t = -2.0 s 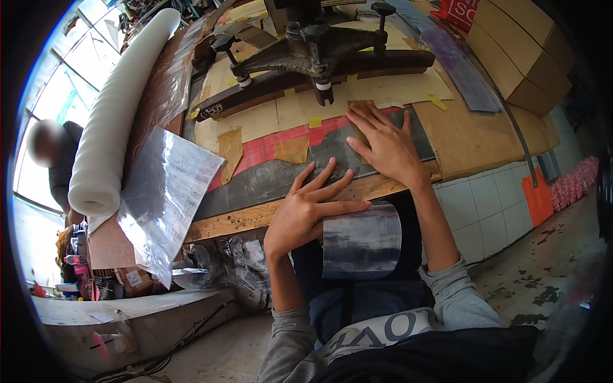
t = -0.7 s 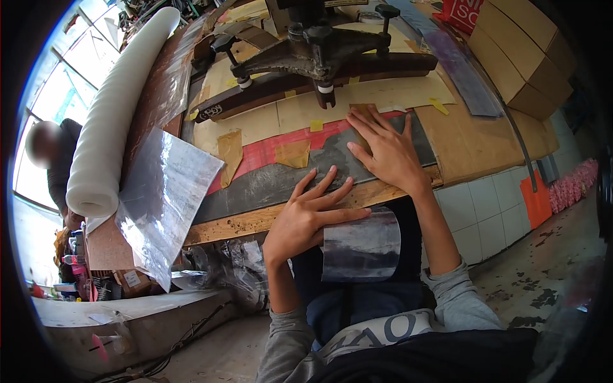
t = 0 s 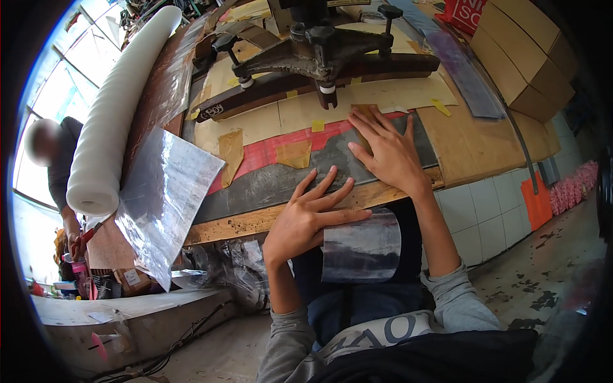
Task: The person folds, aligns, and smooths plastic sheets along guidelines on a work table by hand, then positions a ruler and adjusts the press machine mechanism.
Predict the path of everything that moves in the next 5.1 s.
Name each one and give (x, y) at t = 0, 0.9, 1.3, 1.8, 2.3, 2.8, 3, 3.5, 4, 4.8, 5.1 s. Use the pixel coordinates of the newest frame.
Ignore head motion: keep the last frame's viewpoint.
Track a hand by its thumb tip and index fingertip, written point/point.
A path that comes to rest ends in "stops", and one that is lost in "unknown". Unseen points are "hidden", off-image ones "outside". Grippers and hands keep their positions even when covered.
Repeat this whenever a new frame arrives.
left hand: (344, 228)/(366, 212) (344, 229)/(366, 212) (344, 227)/(365, 212) (342, 229)/(369, 215) (321, 222)/(364, 210) (329, 224)/(366, 210) (326, 223)/(367, 212) (322, 224)/(365, 210) (318, 210)/(348, 175) stops

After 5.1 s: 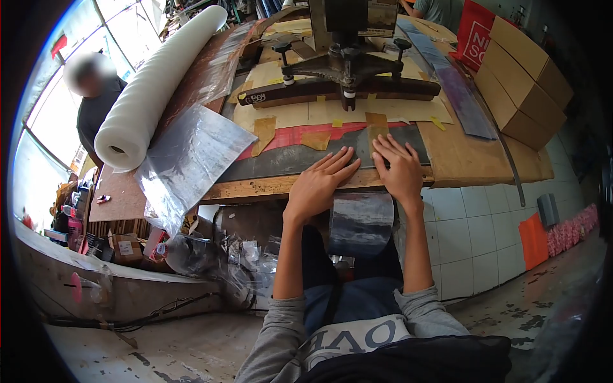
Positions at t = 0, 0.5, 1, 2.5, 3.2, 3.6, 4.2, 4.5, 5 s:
stack of clear plastic sheets: (361, 221) (361, 222) (357, 226) (347, 263) (367, 249) (363, 256) (346, 277) (345, 255) (370, 212)
left hand: (330, 185)/(359, 158) (341, 192)/(369, 178) (348, 204)/(362, 189) (346, 253)/(349, 233) (359, 252)/(369, 228) (360, 250)/(370, 232) (345, 264)/(355, 246) (332, 226)/(344, 224) (351, 227)/(353, 230)

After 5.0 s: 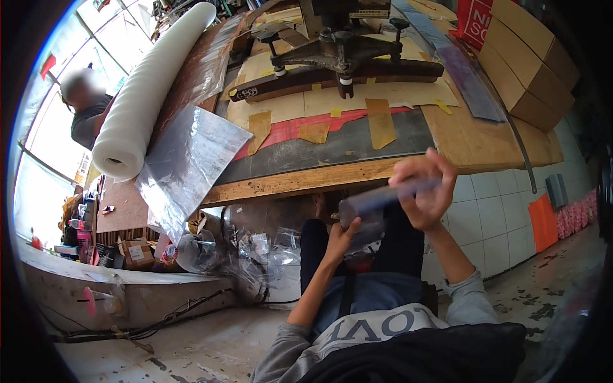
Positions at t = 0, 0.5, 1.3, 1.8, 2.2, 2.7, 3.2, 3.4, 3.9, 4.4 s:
stack of clear plastic sheets: (375, 206) (364, 194) (364, 192) (363, 196) (363, 196) (361, 193) (377, 191) (378, 187) (374, 198) (380, 198)
left hand: (357, 219)/(360, 222) (360, 226)/(362, 230) (359, 226)/(362, 230) (362, 229)/(359, 225) (359, 226)/(363, 232) (358, 227)/(355, 222) (371, 218)/(336, 188) (366, 206)/(341, 160) (355, 207)/(330, 160) (357, 199)/(344, 155)
right hand: (392, 192)/(413, 162) (379, 150)/(374, 132) (376, 151)/(372, 134) (371, 155)/(366, 139) (371, 156)/(367, 140) (368, 152)/(366, 141) (373, 136)/(371, 125) (375, 136)/(372, 125) (383, 200)/(373, 185) (372, 157)/(356, 168)

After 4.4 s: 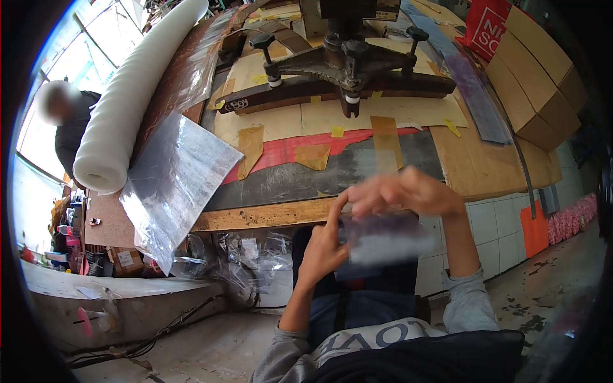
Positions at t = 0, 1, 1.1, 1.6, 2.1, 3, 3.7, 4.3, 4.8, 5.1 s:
stack of clear plastic sheets: (385, 239) (378, 218) (378, 217) (378, 214) (379, 209) (379, 207) (381, 202) (384, 241) (373, 248) (386, 233)
left hand: (359, 234)/(347, 186) (355, 226)/(352, 188) (355, 227)/(352, 189) (354, 229)/(350, 190) (354, 227)/(350, 189) (356, 229)/(351, 188) (355, 228)/(348, 187) (352, 233)/(334, 188) (342, 237)/(336, 189) (351, 232)/(335, 186)
right hand: (384, 205)/(361, 208) (365, 172)/(361, 150) (364, 169)/(361, 150) (368, 165)/(363, 150) (366, 166)/(361, 152) (364, 160)/(362, 151) (361, 157)/(363, 149) (377, 206)/(358, 178) (390, 277)/(379, 266) (374, 194)/(375, 158)

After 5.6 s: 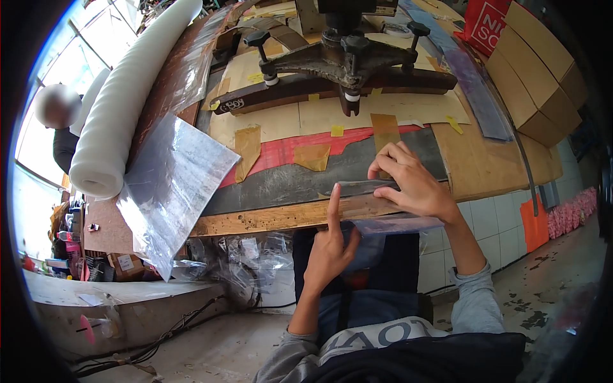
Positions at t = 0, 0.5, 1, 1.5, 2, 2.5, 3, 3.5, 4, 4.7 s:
stack of clear plastic sheets: (385, 225) (388, 234) (385, 278) (398, 275) (396, 305) (390, 313) (394, 274) (390, 259) (376, 259) (360, 169)
left hand: (355, 230)/(329, 186) (353, 233)/(330, 187) (345, 256)/(357, 237) (365, 234)/(371, 214) (357, 260)/(378, 248) (353, 267)/(374, 261) (342, 238)/(359, 221) (348, 227)/(364, 214) (341, 227)/(356, 211) (335, 176)/(325, 162)
right hand: (378, 195)/(376, 174) (384, 218)/(381, 204) (428, 259)/(391, 242) (367, 200)/(369, 161) (389, 221)/(383, 185) (405, 223)/(399, 196) (395, 160)/(391, 132) (386, 161)/(383, 133) (391, 163)/(387, 152) (376, 131)/(372, 126)

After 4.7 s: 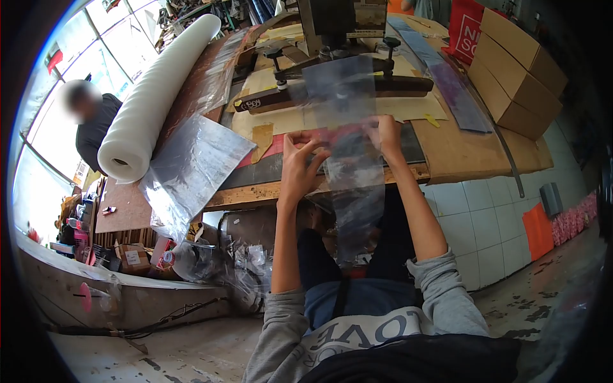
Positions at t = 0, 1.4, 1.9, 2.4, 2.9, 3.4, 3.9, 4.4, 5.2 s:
stack of clear plastic sheets: (350, 153) (359, 210) (349, 213) (355, 211) (359, 212) (370, 214) stops
left hand: (328, 152)/(321, 143) (344, 188)/(354, 159) (344, 186)/(351, 163) (347, 185)/(355, 156) (346, 185)/(356, 160) (345, 190)/(354, 168) (345, 191)/(350, 171) (344, 192)/(348, 173) (338, 186)/(350, 169)
right hand: (363, 126)/(361, 123) (341, 127)/(348, 126) (334, 137)/(346, 119) (337, 135)/(347, 118) stops

